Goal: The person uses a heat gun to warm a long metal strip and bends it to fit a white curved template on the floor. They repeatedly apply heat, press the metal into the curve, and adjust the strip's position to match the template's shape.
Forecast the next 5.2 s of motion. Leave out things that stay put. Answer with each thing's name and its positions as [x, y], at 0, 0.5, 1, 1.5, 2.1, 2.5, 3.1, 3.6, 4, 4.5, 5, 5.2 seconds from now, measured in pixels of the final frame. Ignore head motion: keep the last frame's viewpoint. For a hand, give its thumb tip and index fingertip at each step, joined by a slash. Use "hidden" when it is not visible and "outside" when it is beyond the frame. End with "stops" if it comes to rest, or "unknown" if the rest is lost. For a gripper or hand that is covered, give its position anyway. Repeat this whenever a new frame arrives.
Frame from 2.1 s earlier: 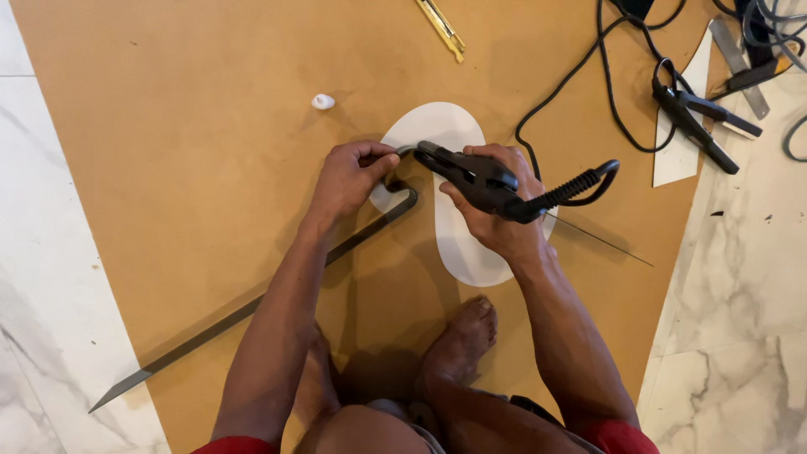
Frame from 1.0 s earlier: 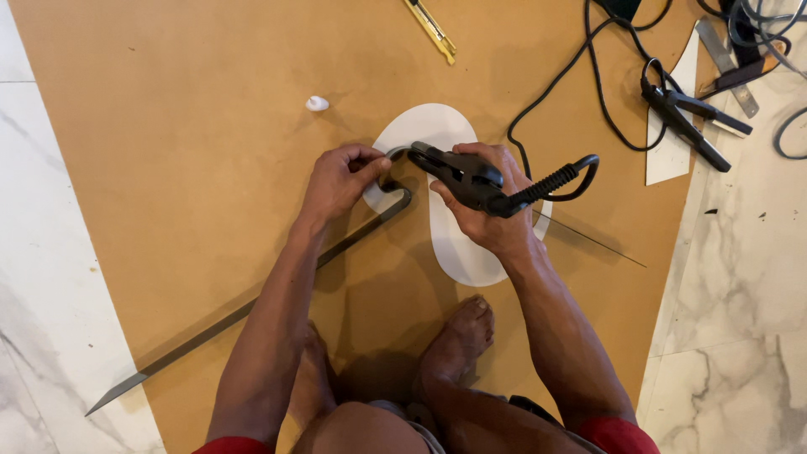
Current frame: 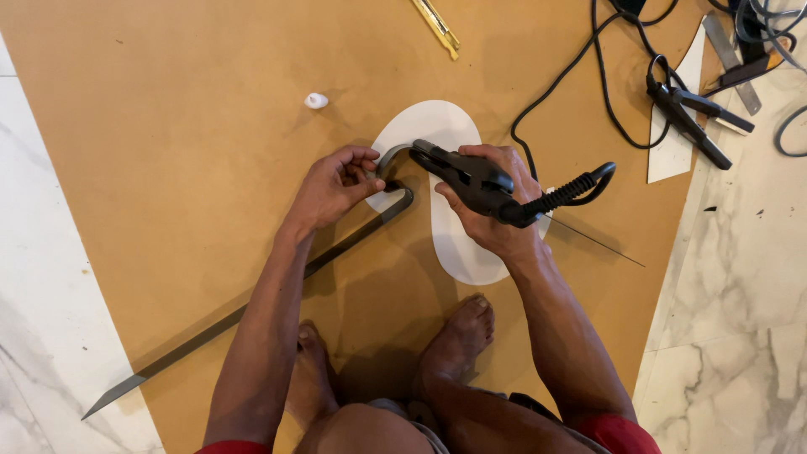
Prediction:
left hand: [384, 187]/[377, 158] [383, 186]/[376, 158] [384, 182]/[377, 157] [384, 180]/[376, 157] [382, 179]/[376, 155] [384, 179]/[376, 155] [384, 178]/[376, 155] [382, 179]/[375, 155] [384, 179]/[375, 156] [391, 167]/[381, 152] stops

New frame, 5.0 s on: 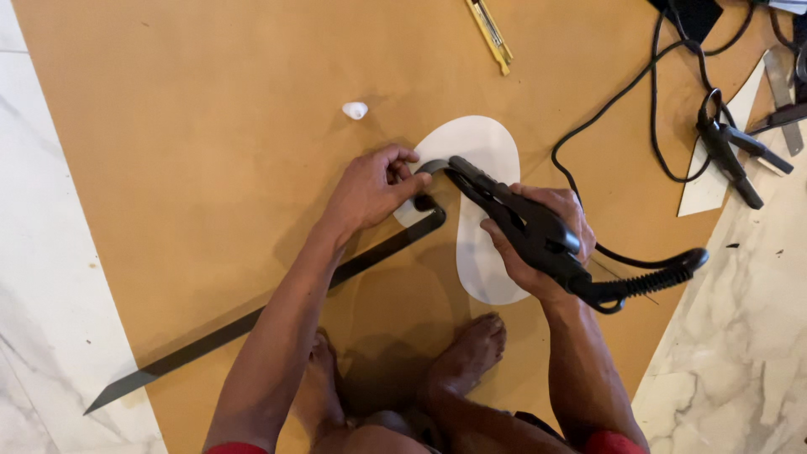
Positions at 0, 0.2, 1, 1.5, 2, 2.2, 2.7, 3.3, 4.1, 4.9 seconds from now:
large black flat iron (heating tool): [530, 230] [528, 228] [526, 229] [525, 228] [538, 237] [534, 238] [534, 233] [527, 238] [534, 244] [525, 252]
left hand: [427, 179]/[417, 164] [426, 182]/[417, 164] [421, 190]/[416, 166] [421, 191]/[416, 165] [421, 192]/[417, 166] [420, 192]/[417, 166] [419, 192]/[416, 167] [421, 193]/[417, 167] [403, 226]/[423, 162] [415, 241]/[413, 185]
right hand: [486, 221]/[525, 194] [484, 222]/[525, 192] [489, 220]/[527, 194] [490, 221]/[528, 192] [495, 230]/[539, 200] [492, 231]/[536, 204] [491, 223]/[544, 198] [488, 227]/[546, 209] [495, 234]/[554, 218] [491, 242]/[539, 224]

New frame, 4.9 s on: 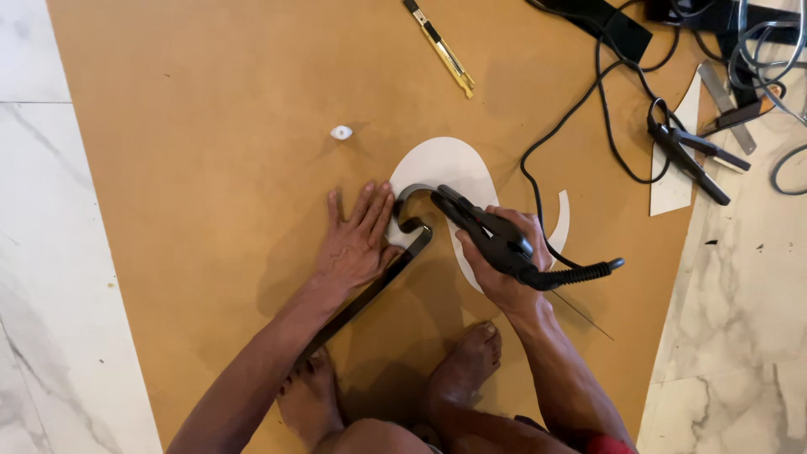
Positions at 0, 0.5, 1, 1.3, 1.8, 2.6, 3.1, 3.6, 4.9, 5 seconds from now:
left hand: [402, 248]/[395, 195] [404, 247]/[395, 196] [430, 185]/[431, 168] [427, 189]/[430, 167] [428, 199]/[434, 186] [429, 196]/[435, 187] [433, 191]/[436, 185] stops

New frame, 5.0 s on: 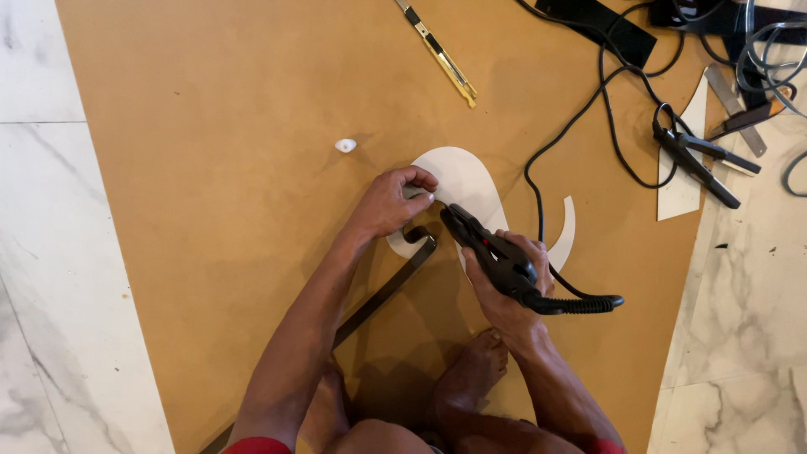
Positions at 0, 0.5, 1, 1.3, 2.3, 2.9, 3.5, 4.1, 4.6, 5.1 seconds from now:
long dark metal strip: [429, 247] [428, 247] [424, 248] [427, 252] [426, 265] [427, 265] [423, 266] [430, 244] stops
left hand: [432, 202]/[436, 189] [432, 201]/[436, 187] [429, 202]/[433, 187] [438, 217]/[464, 190] [462, 270]/[486, 241] [464, 260]/[497, 243] [467, 255]/[493, 236] [424, 197]/[421, 177] [421, 199]/[411, 178] [423, 198]/[418, 177]
right hand: [464, 251]/[511, 234] [465, 249]/[510, 232] [463, 254]/[510, 238] [463, 255]/[506, 242] [425, 355]/[443, 344] [377, 420]/[376, 410] [442, 264]/[504, 227] [462, 250]/[496, 231] stops

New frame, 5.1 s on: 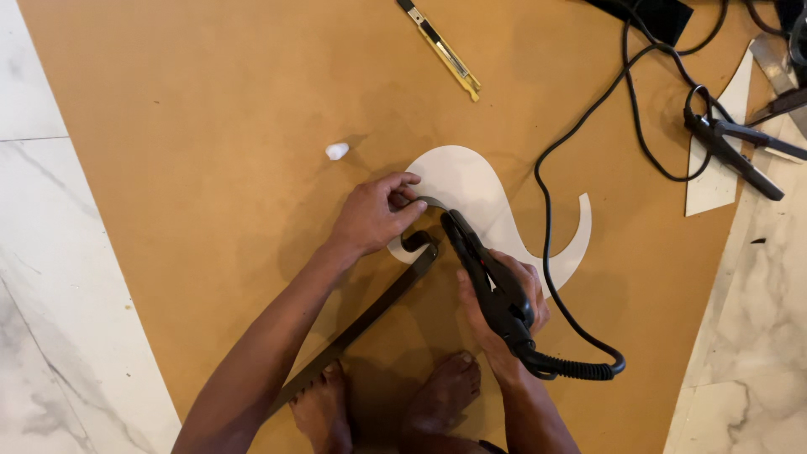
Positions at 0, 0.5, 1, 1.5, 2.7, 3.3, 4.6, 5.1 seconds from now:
large black flat iron (heating tool): [493, 286] [495, 282] [568, 86] [534, 103] stops
long dark metal strip: [429, 255] [427, 255] [430, 254] [426, 254] [429, 254] [427, 255] [443, 211] [445, 215]
left hand: [422, 210]/[417, 185] [416, 208]/[418, 184] [419, 207]/[420, 180] [416, 209]/[414, 179] [429, 217]/[443, 187] [428, 213]/[456, 203] [452, 276]/[443, 212] [453, 273]/[441, 204]
right hand: [460, 270]/[498, 255] [464, 273]/[503, 257] [555, 106]/[612, 35] [488, 233]/[492, 214] [462, 264]/[468, 259] [463, 265]/[467, 255] [453, 272]/[466, 256] [452, 271]/[466, 254]

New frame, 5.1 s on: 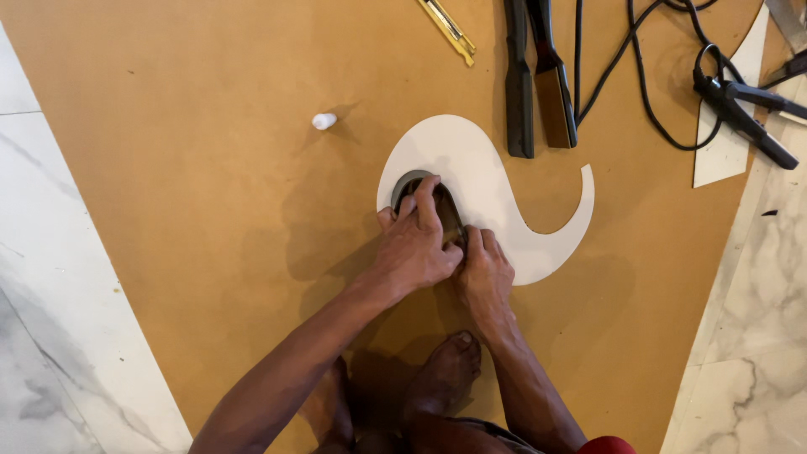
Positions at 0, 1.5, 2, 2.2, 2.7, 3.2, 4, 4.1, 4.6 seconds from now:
long dark metal strip: [441, 189] [415, 242] [415, 243] [415, 243] [415, 243] [415, 243] [427, 229] stops
left hand: [450, 248]/[436, 176] [495, 258]/[450, 215] [484, 246]/[442, 214] [480, 251]/[441, 218] [480, 252]/[443, 218] [478, 247]/[442, 215] [443, 172]/[456, 166] [438, 173]/[448, 172] [447, 172]/[438, 177]

